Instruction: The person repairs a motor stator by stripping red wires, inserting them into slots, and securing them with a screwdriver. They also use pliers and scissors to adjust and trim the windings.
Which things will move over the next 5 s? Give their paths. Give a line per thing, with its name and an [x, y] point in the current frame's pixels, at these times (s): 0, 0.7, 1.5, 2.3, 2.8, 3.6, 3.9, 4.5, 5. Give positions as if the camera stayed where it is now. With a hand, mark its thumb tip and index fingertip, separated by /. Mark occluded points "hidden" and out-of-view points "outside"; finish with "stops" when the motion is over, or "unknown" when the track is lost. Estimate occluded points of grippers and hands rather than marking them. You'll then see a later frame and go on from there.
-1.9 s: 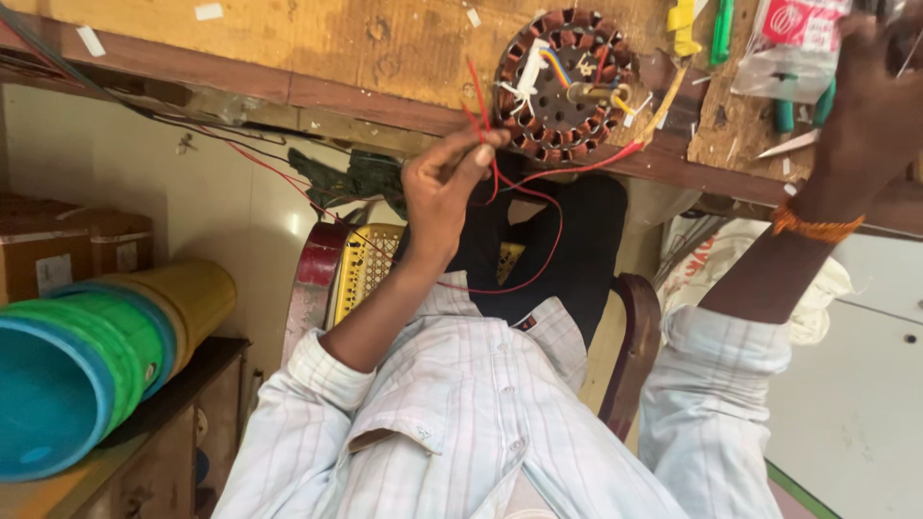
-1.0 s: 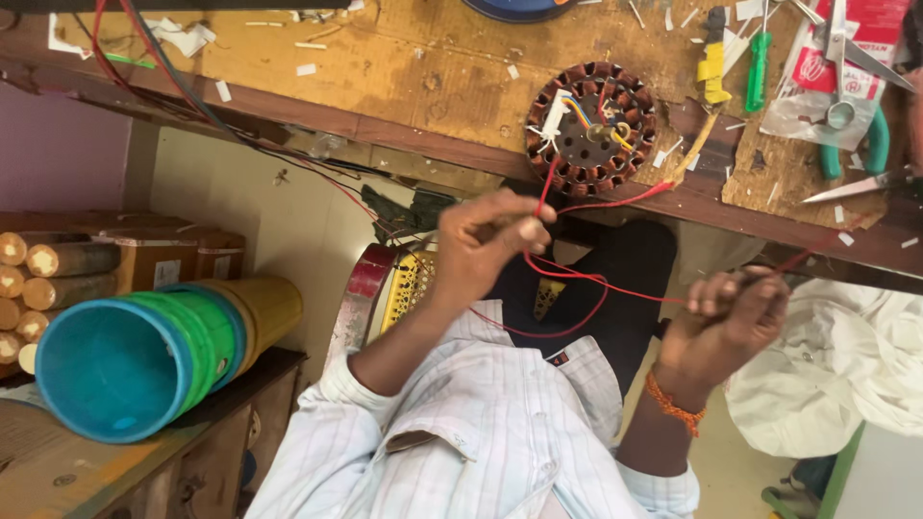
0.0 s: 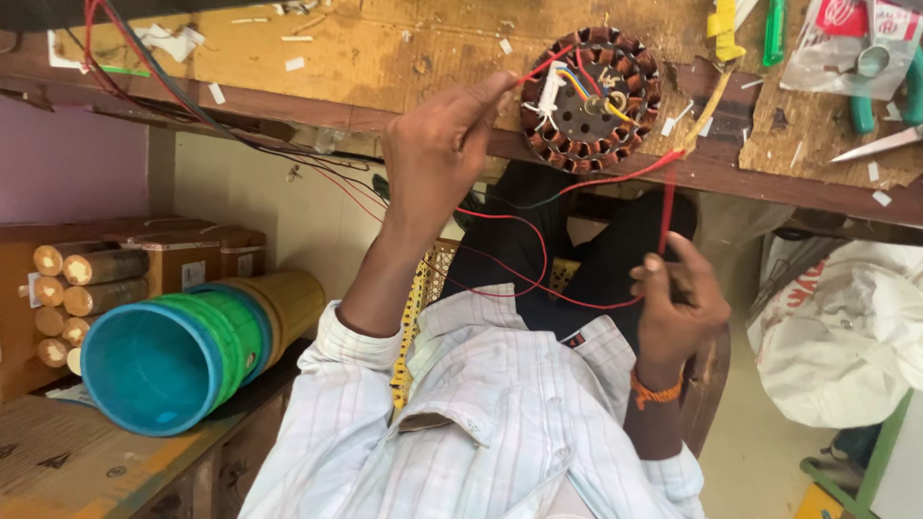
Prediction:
red test probe: [537, 69] [528, 76] [546, 114] [523, 104] [520, 108] stops
red test probe: [666, 219] [632, 218] [633, 228] [613, 211] stops
left hand: [498, 102]/[510, 72] [489, 109]/[497, 80] [508, 143]/[516, 110] [490, 134]/[492, 109] [492, 136]/[491, 110] stops
right hand: [655, 260]/[673, 237] [632, 254]/[643, 233] [634, 263]/[643, 245] [621, 246]/[628, 228] stops

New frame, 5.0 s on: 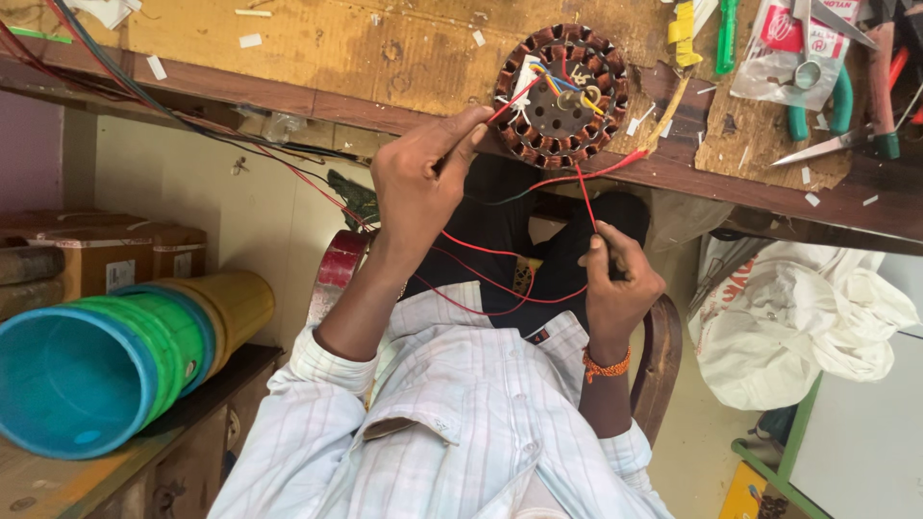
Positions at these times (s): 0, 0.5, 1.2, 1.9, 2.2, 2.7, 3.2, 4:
red test probe: [508, 105] [504, 108] [508, 116] [508, 118] [509, 120] [511, 123] [507, 126] [498, 132]
red test probe: [588, 205] [596, 202] [610, 203] [596, 208] [595, 210] [596, 210] [599, 213] [608, 213]
left hand: [480, 132]/[481, 106] [477, 132]/[480, 107] [481, 139]/[483, 116] [482, 143]/[485, 118] [481, 144]/[485, 120] [484, 148]/[485, 124] [482, 149]/[483, 125] [471, 159]/[473, 138]
right hand: [597, 237]/[601, 221] [603, 240]/[610, 224] [611, 237]/[620, 222] [604, 246]/[613, 230] [603, 246]/[611, 229] [604, 246]/[611, 229] [608, 248]/[614, 233] [616, 246]/[620, 232]

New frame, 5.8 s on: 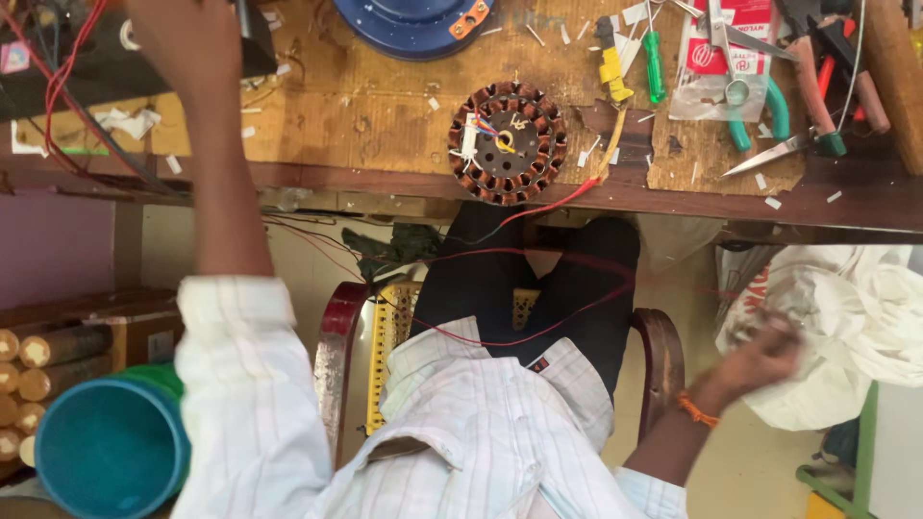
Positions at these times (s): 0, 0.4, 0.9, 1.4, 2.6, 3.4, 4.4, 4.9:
green-handled screwdriver: [652, 50] [652, 50] [609, 139] [568, 222] [587, 223] [582, 227] [566, 231] [542, 236]
left hand: outside [414, 232]/[426, 217] [476, 276]/[488, 262] [490, 213]/[491, 175] [470, 209]/[497, 184] [464, 200]/[497, 188] [477, 213]/[496, 187] [527, 255]/[532, 236]
right hand: [786, 317]/[786, 314] [723, 119]/[740, 101] [748, 145]/[745, 145] [576, 223]/[584, 203] [578, 217]/[585, 206] [570, 223]/[580, 209] [560, 229]/[566, 213] [551, 249]/[577, 209]

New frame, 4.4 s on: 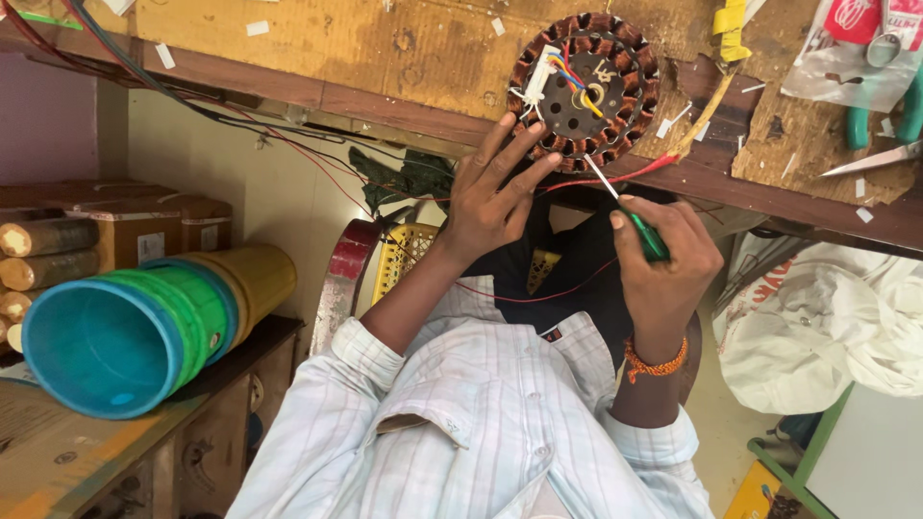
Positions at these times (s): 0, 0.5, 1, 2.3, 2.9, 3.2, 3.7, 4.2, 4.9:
green-handled screwdriver: [635, 221] [599, 219] [597, 209] [599, 237] [607, 266] [609, 256] [656, 225] [650, 233] [633, 229]
steel scissors: hidden hidden hidden outside [746, 250] [653, 283] [723, 268] [708, 269] [684, 272]
left hand: [524, 179]/[557, 154] [572, 234]/[580, 214] [583, 225]/[594, 208] [596, 243]/[617, 226] [604, 275]/[616, 258] [612, 264]/[616, 250] [556, 231]/[564, 215] [535, 114]/[530, 54] [536, 118]/[530, 67]
right hand: [619, 214]/[632, 198] [601, 233]/[639, 192] [602, 227]/[648, 186] outside [708, 255]/[738, 236] [610, 286]/[628, 254] [672, 248]/[683, 233] [673, 249]/[664, 237] [646, 245]/[650, 234]

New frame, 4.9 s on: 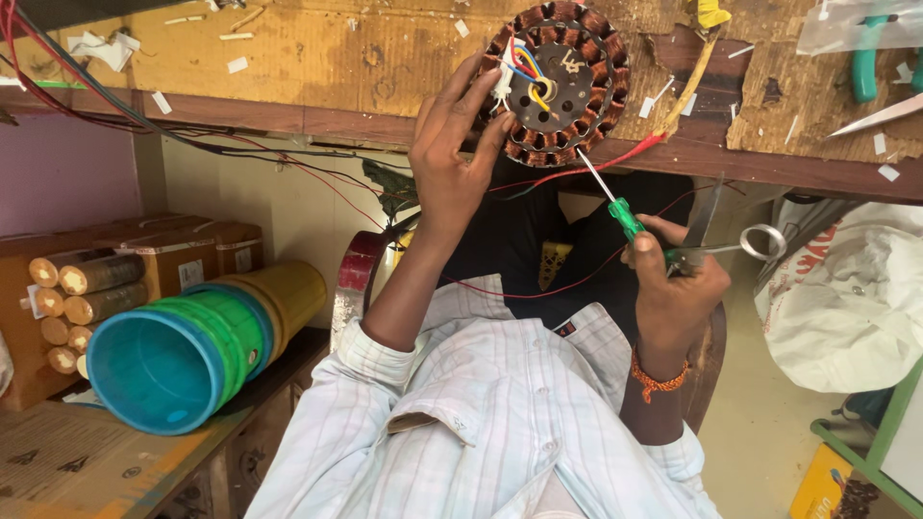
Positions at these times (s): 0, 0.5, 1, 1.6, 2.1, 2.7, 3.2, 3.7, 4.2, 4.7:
green-handled screwdriver: [625, 216] [624, 216] [626, 207] [638, 213] [630, 210] [625, 204] [622, 187] [618, 207] [620, 210] [620, 200]
steel scissors: [689, 254] [685, 247] [687, 238] [707, 241] [697, 240] [677, 222] [670, 183] [677, 235] [673, 241] [677, 226]
left hand: [510, 118]/[493, 70] [511, 120]/[494, 73] [509, 122]/[521, 97] [513, 126]/[525, 105] [513, 128]/[526, 110] [510, 132]/[521, 118] stops
right hand: [640, 232]/[646, 219] [639, 231]/[651, 217] [634, 224]/[647, 207] [658, 222]/[658, 212] [644, 223]/[649, 216] [639, 216]/[649, 216] [629, 199]/[664, 213] [623, 216]/[634, 212] [617, 217]/[634, 205] [633, 208]/[631, 212]

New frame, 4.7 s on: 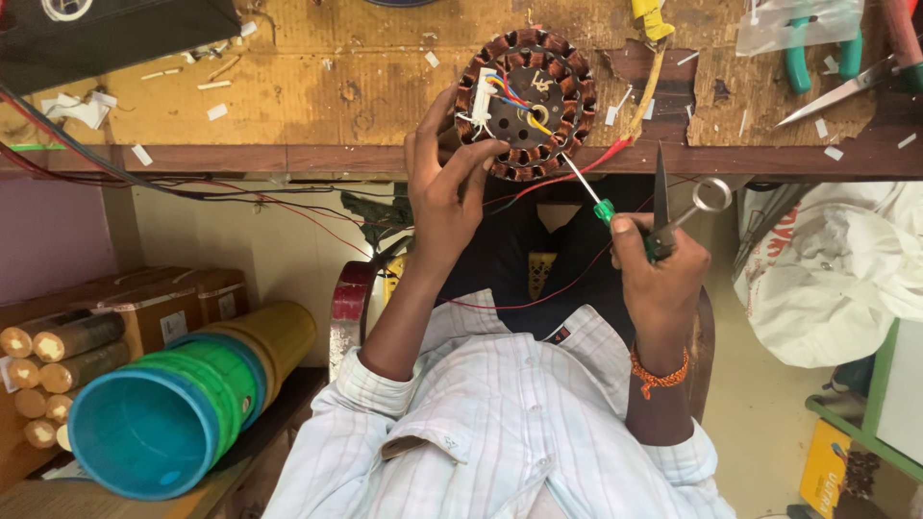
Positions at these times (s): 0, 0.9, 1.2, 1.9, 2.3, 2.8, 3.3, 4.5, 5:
green-handled screwdriver: [606, 212] [602, 213] [593, 216] [601, 213] [604, 204] [612, 213] [612, 207] [546, 230] [556, 233]
steel scissors: [662, 232] [649, 221] [632, 227] [656, 230] [659, 222] [659, 227] [659, 218] [637, 226] [621, 209]
left hand: [489, 159]/[499, 143] [489, 160]/[499, 144] [488, 159]/[500, 144] [484, 159]/[506, 145] [483, 163]/[503, 148] [488, 162]/[503, 148] [493, 162]/[503, 150] [554, 221]/[574, 221] [545, 212]/[566, 214]
right hand: [619, 218]/[617, 222] [612, 217]/[623, 224] [599, 223]/[614, 230] [604, 221]/[610, 219] [604, 213]/[612, 208] [611, 223]/[627, 211] [613, 220]/[630, 209] [622, 221]/[624, 202] [610, 207]/[612, 190]

